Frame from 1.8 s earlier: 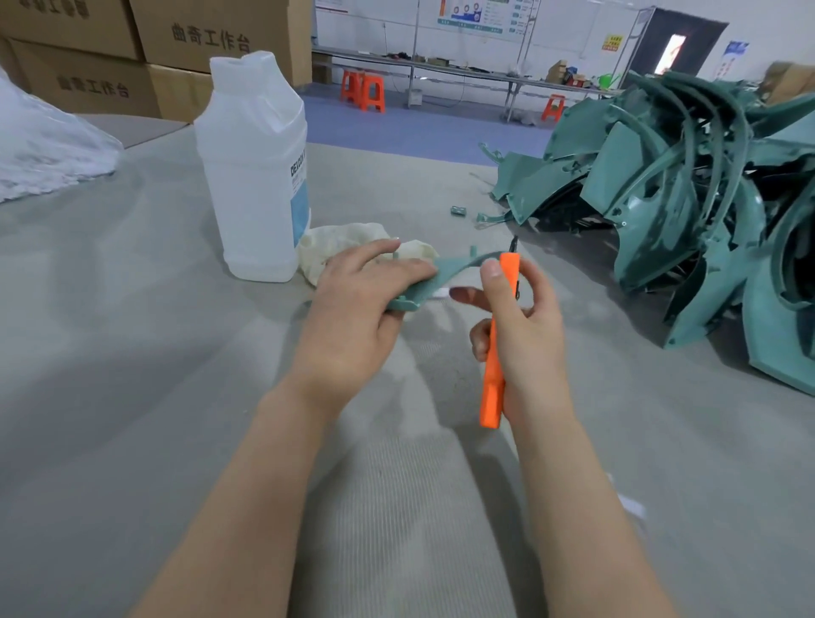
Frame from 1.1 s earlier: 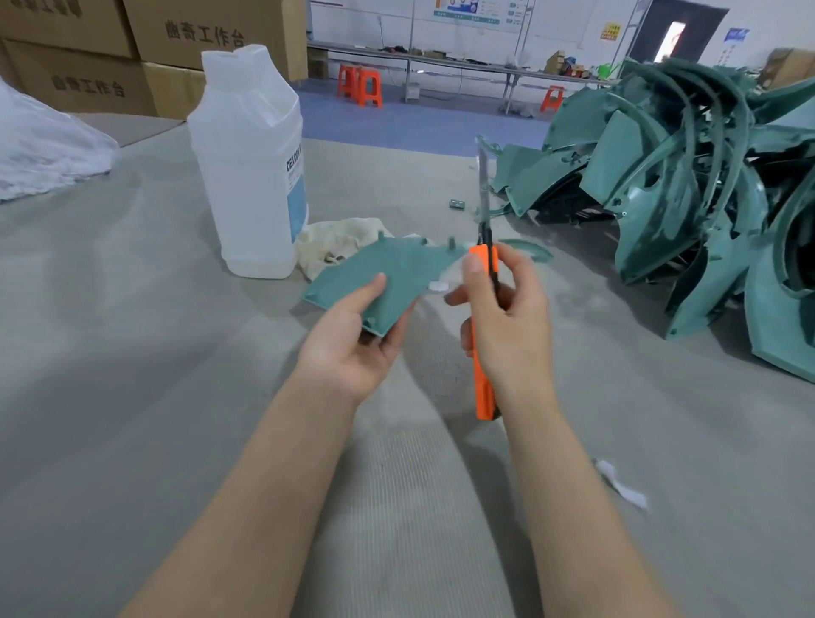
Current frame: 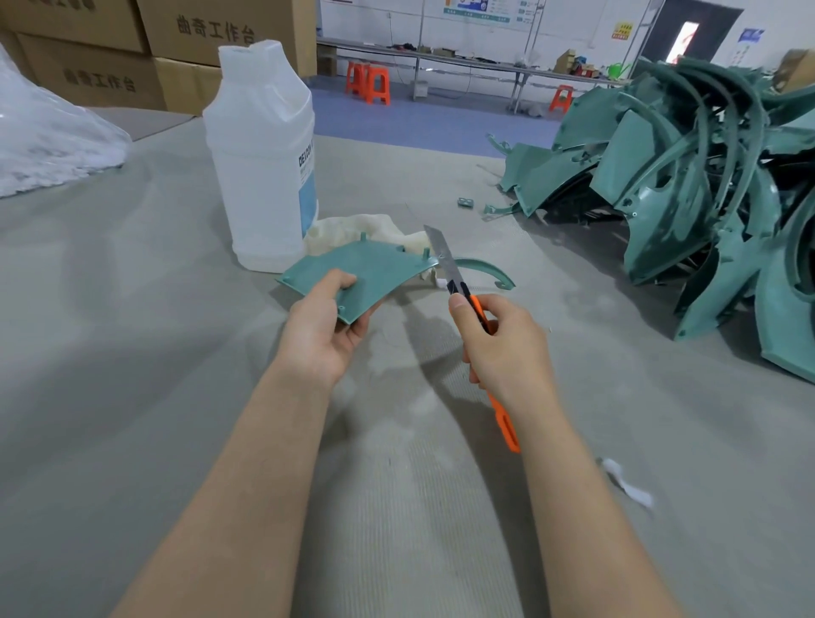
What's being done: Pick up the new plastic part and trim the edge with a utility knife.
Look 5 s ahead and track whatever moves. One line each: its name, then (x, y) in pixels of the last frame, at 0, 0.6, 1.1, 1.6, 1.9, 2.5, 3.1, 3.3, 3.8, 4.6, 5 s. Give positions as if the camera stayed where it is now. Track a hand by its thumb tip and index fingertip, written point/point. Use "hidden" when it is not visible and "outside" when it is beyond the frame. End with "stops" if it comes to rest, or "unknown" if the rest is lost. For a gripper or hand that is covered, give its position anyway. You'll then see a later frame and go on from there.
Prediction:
orange utility knife: (480, 325) (467, 325) (422, 335) (463, 322) (461, 322) (432, 329) (423, 334) (414, 342) (475, 312) (457, 318) (425, 333)
left hand: (356, 279)/(355, 271) (357, 281)/(357, 271) (352, 272)/(355, 270) (356, 279)/(357, 268) (357, 280)/(359, 269) (355, 274)/(357, 269) (346, 280)/(347, 276) (342, 270)/(343, 270) (353, 275)/(350, 265) (348, 274)/(352, 267) (353, 270)/(361, 267)
right hand: (455, 291)/(450, 314) (437, 298)/(433, 318) (392, 321)/(391, 325) (435, 297)/(433, 310) (433, 297)/(431, 314) (404, 313)/(404, 314) (397, 323)/(398, 323) (384, 334)/(385, 333) (452, 282)/(449, 299) (428, 294)/(425, 309) (393, 320)/(392, 320)

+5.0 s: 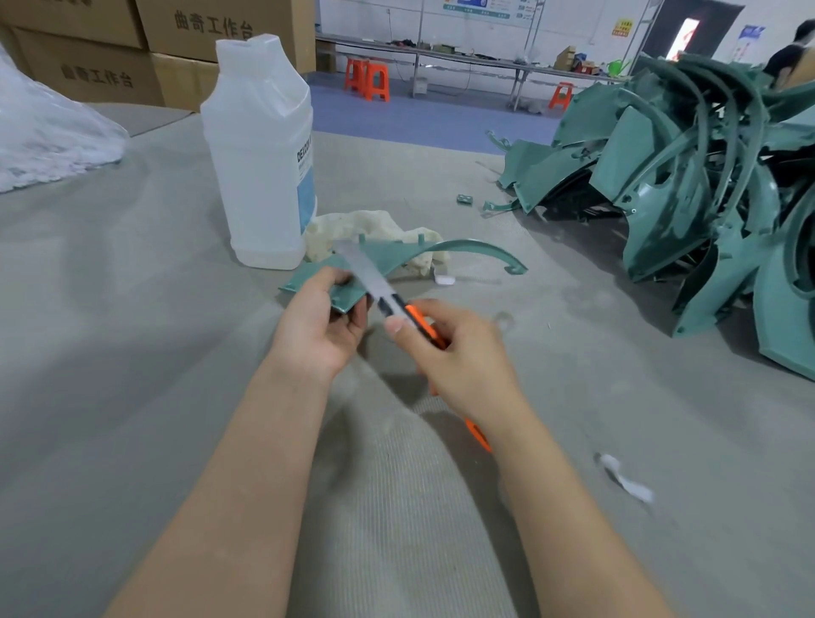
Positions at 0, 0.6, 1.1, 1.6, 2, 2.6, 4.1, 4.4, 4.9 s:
green curved plastic part: (386, 255) (397, 246) (393, 235) (379, 227) (397, 216) (394, 233) (397, 232) (393, 231) (381, 229)
orange utility knife: (423, 329) (509, 301) (551, 311) (481, 297) (455, 303) (495, 293) (453, 315) (450, 320) (429, 332)
left hand: (352, 266)/(359, 262) (374, 254)/(371, 239) (377, 250)/(374, 230) (362, 242)/(356, 222) (398, 242)/(402, 231) (378, 246)/(379, 237) (367, 256)/(369, 251) (362, 252)/(364, 246) (364, 253)/(367, 245)
right hand: (391, 315)/(390, 315) (477, 266)/(478, 292) (521, 282)/(522, 296) (451, 269)/(466, 304) (416, 293)/(428, 319) (478, 265)/(487, 320) (414, 293)/(446, 334) (409, 300)/(445, 342) (382, 320)/(429, 356)

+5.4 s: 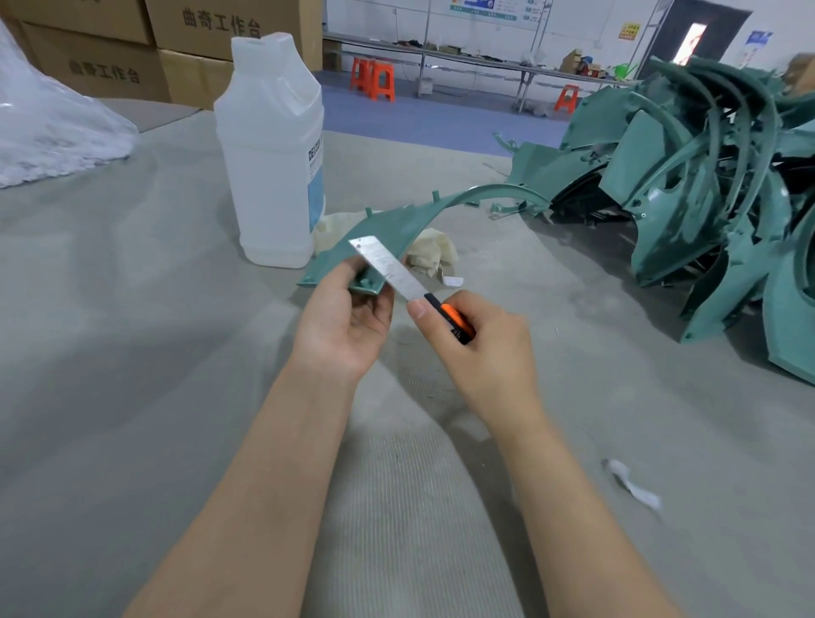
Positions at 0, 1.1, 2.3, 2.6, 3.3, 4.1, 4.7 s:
green curved plastic part: (395, 229) (401, 228) (382, 243) (389, 252) (409, 256) (444, 205) (383, 261)
orange utility knife: (453, 320) (567, 294) (538, 316) (490, 320) (536, 278) (524, 292) (471, 303)
left hand: (373, 251)/(380, 244) (370, 254)/(380, 248) (340, 271)/(345, 267) (353, 276)/(358, 272) (375, 262)/(375, 248) (465, 244)/(462, 252) (391, 271)/(389, 271)
right hand: (413, 300)/(451, 343) (580, 253)/(569, 269) (543, 271)/(523, 297) (469, 280)/(461, 298) (491, 270)/(517, 243) (475, 267)/(498, 275) (448, 285)/(454, 314)

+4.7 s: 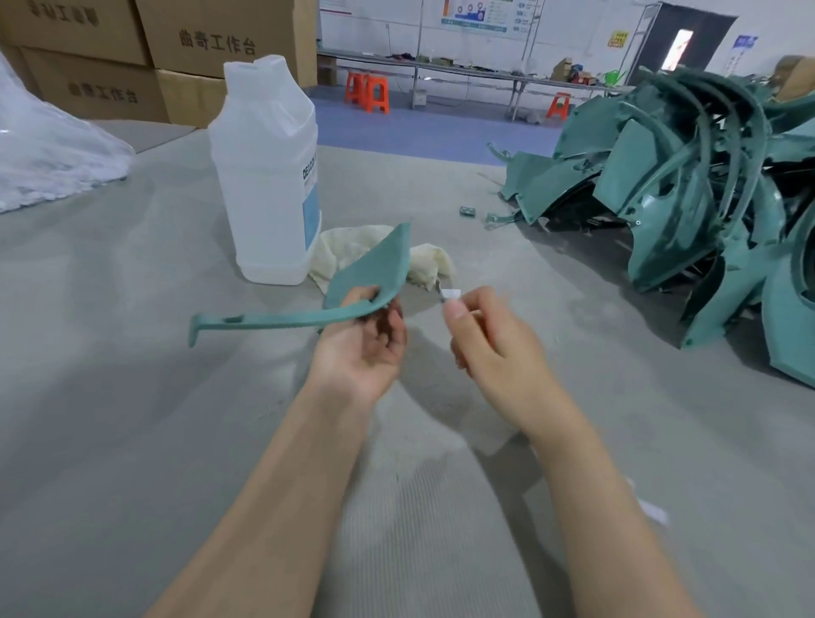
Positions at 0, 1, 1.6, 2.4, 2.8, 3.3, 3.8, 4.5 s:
green curved plastic part: (379, 278) (374, 270) (389, 270) (392, 273) (390, 272) (401, 283) (376, 268) (393, 278)
orange utility knife: (469, 319) (438, 340) (452, 333) (461, 326) (461, 325) (516, 303) (461, 334) (468, 326)
left hand: (387, 288)/(385, 287) (373, 271)/(384, 272) (381, 273)/(388, 277) (382, 272)/(395, 280) (380, 277)/(394, 278) (400, 297)/(403, 292) (375, 273)/(374, 282) (391, 269)/(395, 277)
right hand: (445, 302)/(452, 330) (407, 325)/(444, 358) (419, 310)/(454, 347) (431, 303)/(455, 333) (429, 302)/(450, 330) (496, 273)/(516, 324) (424, 314)/(463, 356) (431, 296)/(466, 344)

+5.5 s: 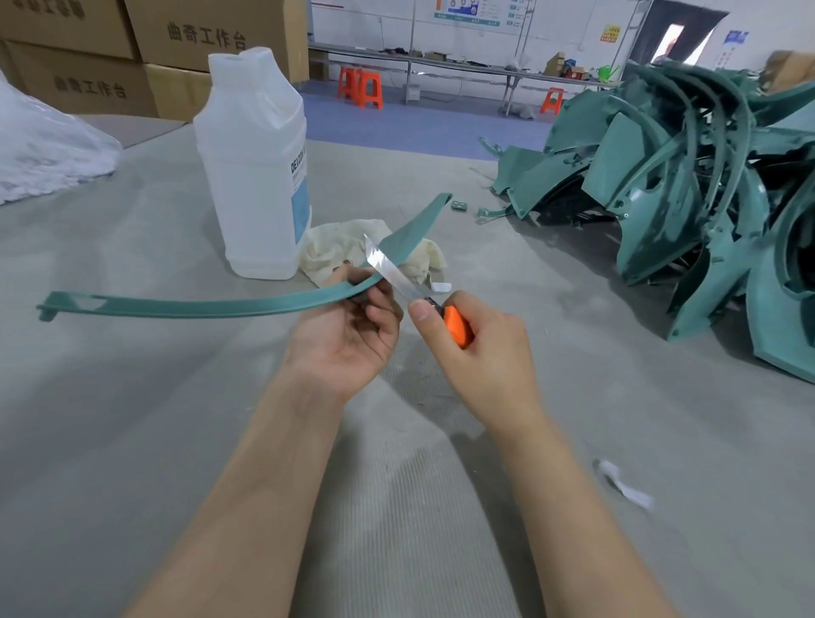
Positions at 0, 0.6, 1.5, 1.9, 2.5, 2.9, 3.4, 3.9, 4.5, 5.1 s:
green curved plastic part: (377, 266) (387, 267) (387, 258) (403, 261) (377, 269) (382, 268) (393, 273) (405, 307) (396, 279) (380, 268)
orange utility knife: (455, 325) (476, 310) (494, 311) (504, 308) (455, 325) (469, 318) (495, 304) (556, 312) (511, 316) (455, 325)
left hand: (367, 263)/(371, 272) (385, 278)/(390, 281) (393, 272)/(394, 277) (407, 275)/(425, 283) (382, 276)/(379, 283) (393, 278)/(390, 282) (399, 288)/(395, 290) (409, 329)/(409, 321) (451, 279)/(460, 281) (380, 269)/(392, 269)
right hand: (415, 303)/(453, 344) (442, 282)/(482, 337) (448, 292)/(442, 308) (456, 296)/(464, 318) (419, 301)/(461, 347) (432, 295)/(474, 341) (462, 276)/(502, 331) (521, 255)/(506, 298) (471, 277)/(473, 294) (429, 302)/(455, 342)

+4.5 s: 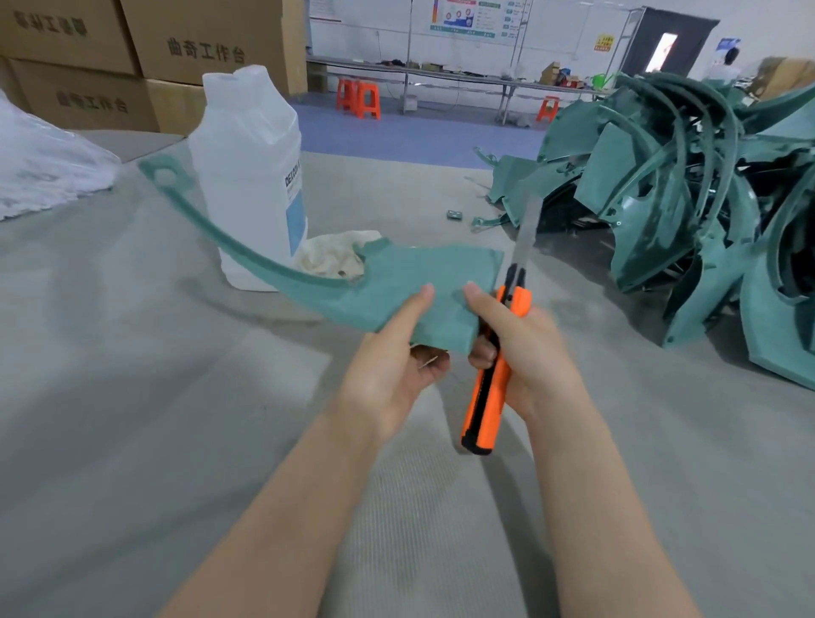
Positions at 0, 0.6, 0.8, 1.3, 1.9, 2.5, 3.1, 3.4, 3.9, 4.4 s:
green curved plastic part: (388, 291) (372, 280) (369, 273) (382, 278) (372, 272) (379, 265) (384, 272) (392, 277) (352, 263) (337, 277)
orange utility knife: (503, 326) (447, 336) (444, 340) (462, 321) (472, 320) (446, 332) (462, 317) (513, 296) (460, 329) (433, 348)
left hand: (443, 290)/(452, 291) (372, 281)/(384, 281) (372, 279)/(385, 274) (382, 282)/(395, 279) (369, 277)/(389, 272) (368, 277)/(390, 279) (380, 277)/(393, 281) (398, 286)/(403, 289) (355, 268)/(356, 267) (355, 275)/(358, 281)
right hand: (463, 288)/(465, 304) (420, 314)/(447, 353) (406, 320)/(444, 359) (428, 295)/(464, 345) (436, 296)/(472, 341) (406, 314)/(439, 347) (427, 297)/(462, 342) (492, 259)/(514, 319) (429, 307)/(460, 351) (385, 332)/(441, 367)

